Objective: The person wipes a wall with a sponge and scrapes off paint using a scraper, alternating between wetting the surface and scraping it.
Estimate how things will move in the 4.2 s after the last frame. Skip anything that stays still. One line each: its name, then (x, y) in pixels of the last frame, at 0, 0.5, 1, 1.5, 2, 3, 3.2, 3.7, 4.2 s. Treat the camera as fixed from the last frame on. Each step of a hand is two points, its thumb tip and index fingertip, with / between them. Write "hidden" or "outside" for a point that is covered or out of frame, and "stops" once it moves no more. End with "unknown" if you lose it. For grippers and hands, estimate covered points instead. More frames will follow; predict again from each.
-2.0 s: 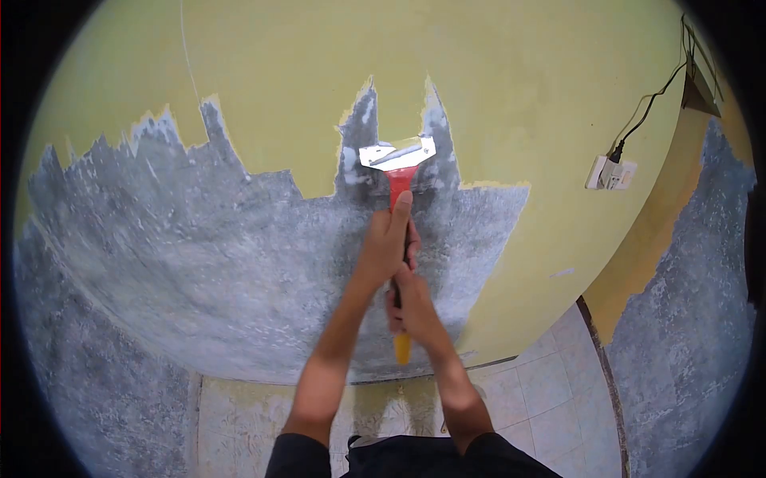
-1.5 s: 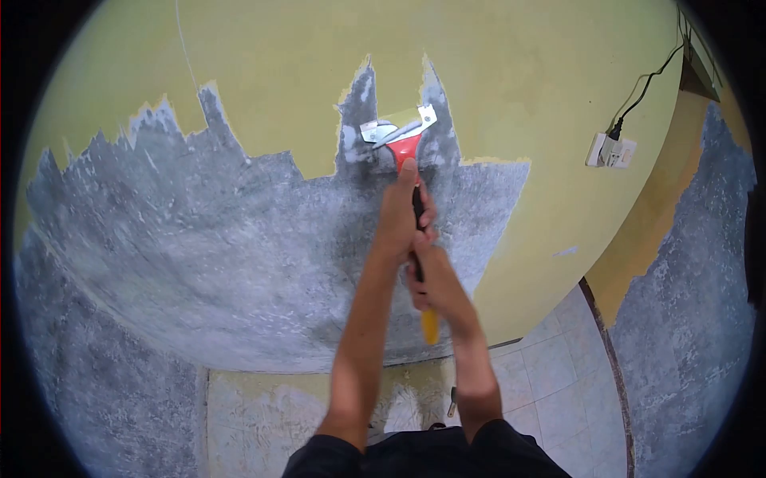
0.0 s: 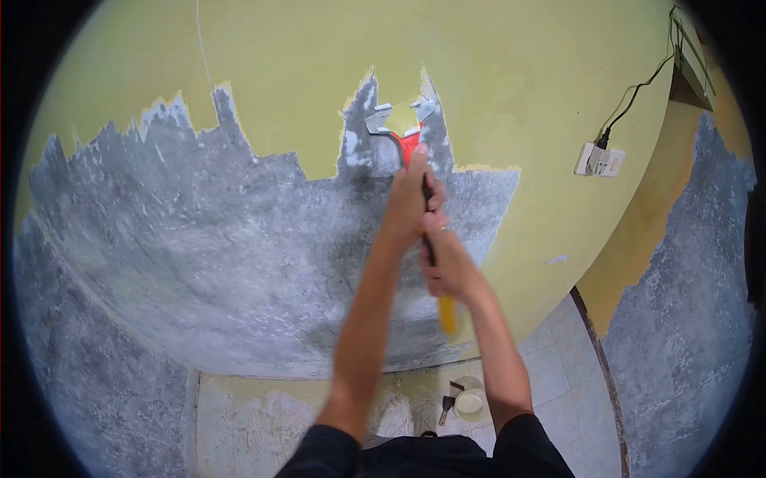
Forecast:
long paint scraper with red, black and yellow handle: (426, 203) (395, 208) (417, 205) (441, 193) (441, 190) (390, 196) (437, 187) (434, 175) (429, 171)
yellow sponge: hidden (380, 227) (411, 222) (441, 217) (421, 212) (378, 204) (433, 200) (427, 198) hidden
left hand: (415, 146)/(420, 184) (408, 142)/(407, 182) (417, 135)/(422, 175) (425, 129)/(438, 169) (425, 124)/(435, 167) (411, 115)/(409, 160) (421, 110)/(437, 155) (425, 104)/(434, 150) (426, 102)/(429, 147)
right hand: (423, 214)/(420, 254) (399, 211)/(393, 254) (421, 205)/(420, 247) (444, 195)/(448, 238) (436, 197)/(438, 236) (402, 188)/(396, 239) (435, 184)/(441, 231) (434, 177)/(433, 227) (421, 179)/(418, 221)

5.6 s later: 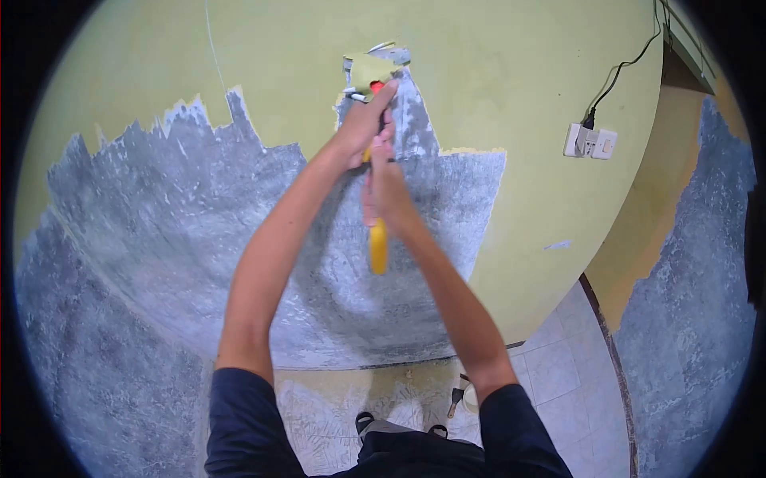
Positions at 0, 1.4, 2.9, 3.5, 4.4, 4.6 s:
long paint scraper with red, black and yellow handle: (378, 146) (317, 366) (372, 350) (396, 331) (407, 242) (377, 235)
yellow sponge: (366, 155) hidden (366, 356) (378, 355) (348, 344) (340, 341)
left hand: (398, 82)/(386, 116) (317, 331)/(314, 343) (355, 324)/(364, 333) (376, 335)/(382, 347) (372, 354)/(373, 364) (363, 329)/(365, 334)
right hand: (381, 136)/(377, 180) (577, 252)/(429, 228) (397, 380)/(387, 376) (410, 366)/(414, 368) (494, 273)/(423, 309) (506, 266)/(401, 306)

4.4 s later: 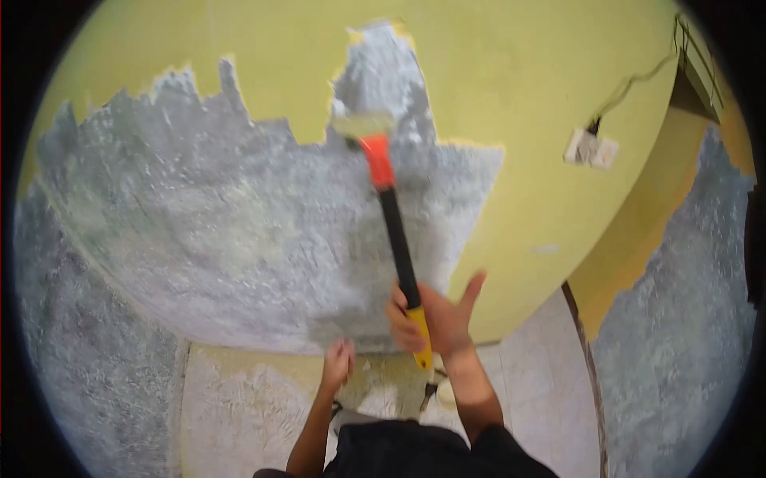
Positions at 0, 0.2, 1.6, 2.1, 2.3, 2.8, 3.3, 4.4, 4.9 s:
long paint scraper with red, black and yellow handle: (395, 233) (365, 223) (376, 146) (427, 334) (438, 378) (449, 428) (418, 467) (429, 376) (464, 339)
yellow sponge: (325, 337) (316, 334) hidden hidden hidden (289, 412) hidden (367, 403) (350, 394)
left hand: (348, 345)/(349, 356) (342, 323)/(342, 328) (327, 383)/(332, 386) unknown
right hand: (486, 275)/(407, 307) (500, 269)/(385, 303) (371, 173)/(370, 200) unknown

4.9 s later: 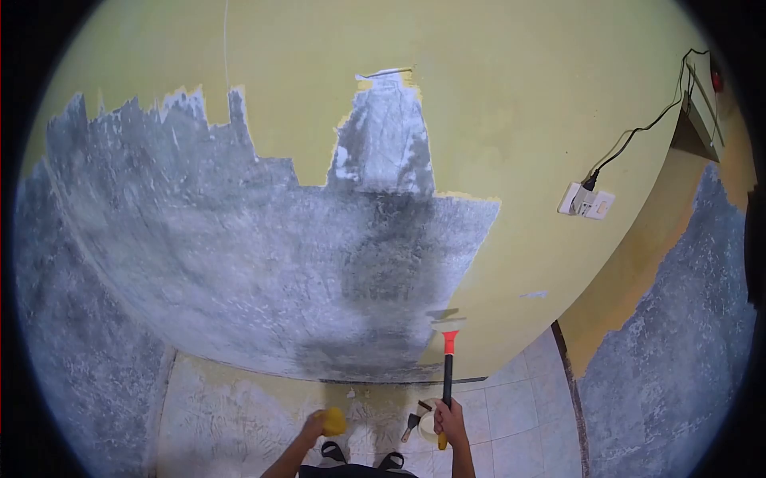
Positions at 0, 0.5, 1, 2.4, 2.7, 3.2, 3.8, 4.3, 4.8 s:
long paint scraper with red, black and yellow handle: (448, 380) (473, 372) (377, 297) (383, 198) (377, 187) (380, 177) (375, 189) (373, 189) (358, 190)
yellow sponge: (333, 422) (314, 404) (347, 326) (388, 215) (382, 206) (388, 207) (383, 212) (382, 210) (363, 206)
left hand: (331, 417)/(337, 416) (309, 386)/(319, 390) (328, 301)/(353, 302) (386, 167)/(395, 189) (380, 159)/(389, 184) (384, 155)/(391, 192) (384, 158)/(389, 187) (380, 162)/(382, 195) (375, 151)/(372, 184)
right hand: (437, 402)/(438, 409) (458, 397)/(458, 405) (381, 335)/(369, 352) (385, 261)/(371, 282) (379, 252)/(366, 275) (387, 245)/(373, 272) (381, 246)/(364, 275) (372, 245)/(359, 278) (354, 236)/(338, 272)

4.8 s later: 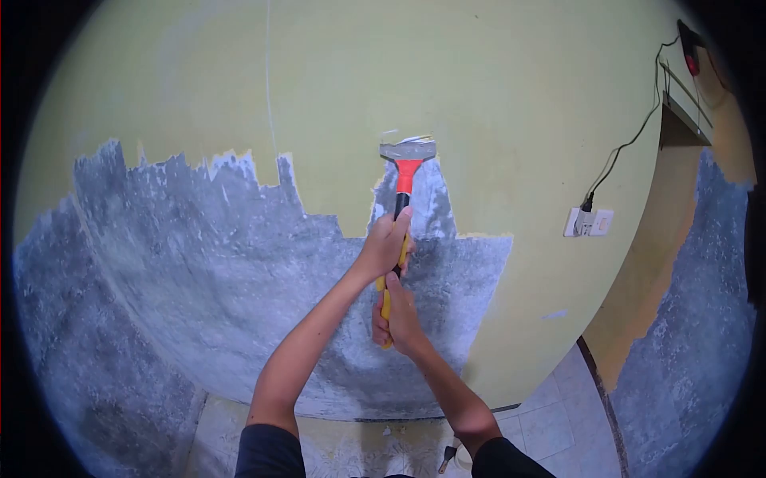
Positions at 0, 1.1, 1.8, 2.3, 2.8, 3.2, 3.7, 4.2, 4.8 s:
long paint scraper with red, black and yellow handle: (399, 239) (393, 234) (425, 230) (423, 230) (406, 231) (400, 232) (396, 233) (406, 230) (417, 251)
yellow sponge: (403, 251) (398, 248) (433, 247) (430, 245) (411, 245) (402, 247) (397, 246) (411, 244) (423, 261)
left hand: (409, 208)/(408, 234) (408, 203)/(406, 231) (426, 204)/(430, 228) (423, 198)/(428, 224) (416, 195)/(417, 223) (415, 195)/(411, 223) (411, 192)/(407, 221) (416, 191)/(414, 222) (424, 211)/(424, 240)
right hand: (398, 275)/(386, 305) (391, 272)/(379, 304) (429, 270)/(420, 295) (426, 280)/(410, 302) (409, 275)/(394, 300) (401, 272)/(385, 297) (396, 269)/(378, 294) (409, 265)/(392, 292) (426, 283)/(409, 310)

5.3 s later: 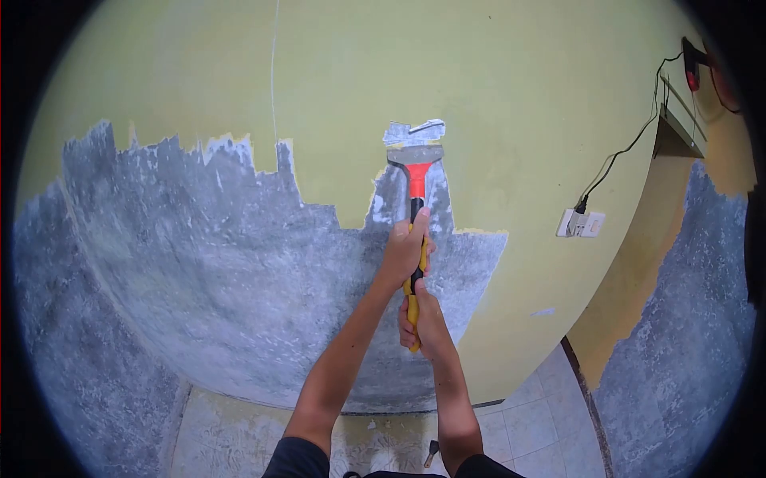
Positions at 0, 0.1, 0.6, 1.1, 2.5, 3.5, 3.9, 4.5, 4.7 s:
long paint scraper with red, black and yellow handle: (416, 244) (414, 232) (427, 222) (388, 290) (491, 473) outside outside (457, 472) (427, 468)
yellow sponge: (424, 255) (421, 245) (435, 237) (371, 302) (413, 285) (347, 442) (333, 469) outside hidden
left hand: (425, 206)/(423, 236) (423, 193)/(421, 223) (428, 184)/(431, 215) (389, 260)/(384, 274) (436, 248)/(442, 225) (379, 364)/(373, 343) (328, 458)/(333, 455) (319, 466)/(320, 462) outside
right hand: (424, 277)/(407, 304) (422, 266)/(403, 295) (433, 253)/(420, 287) (408, 330)/(401, 361) outside outside outside outside (425, 477)/outside

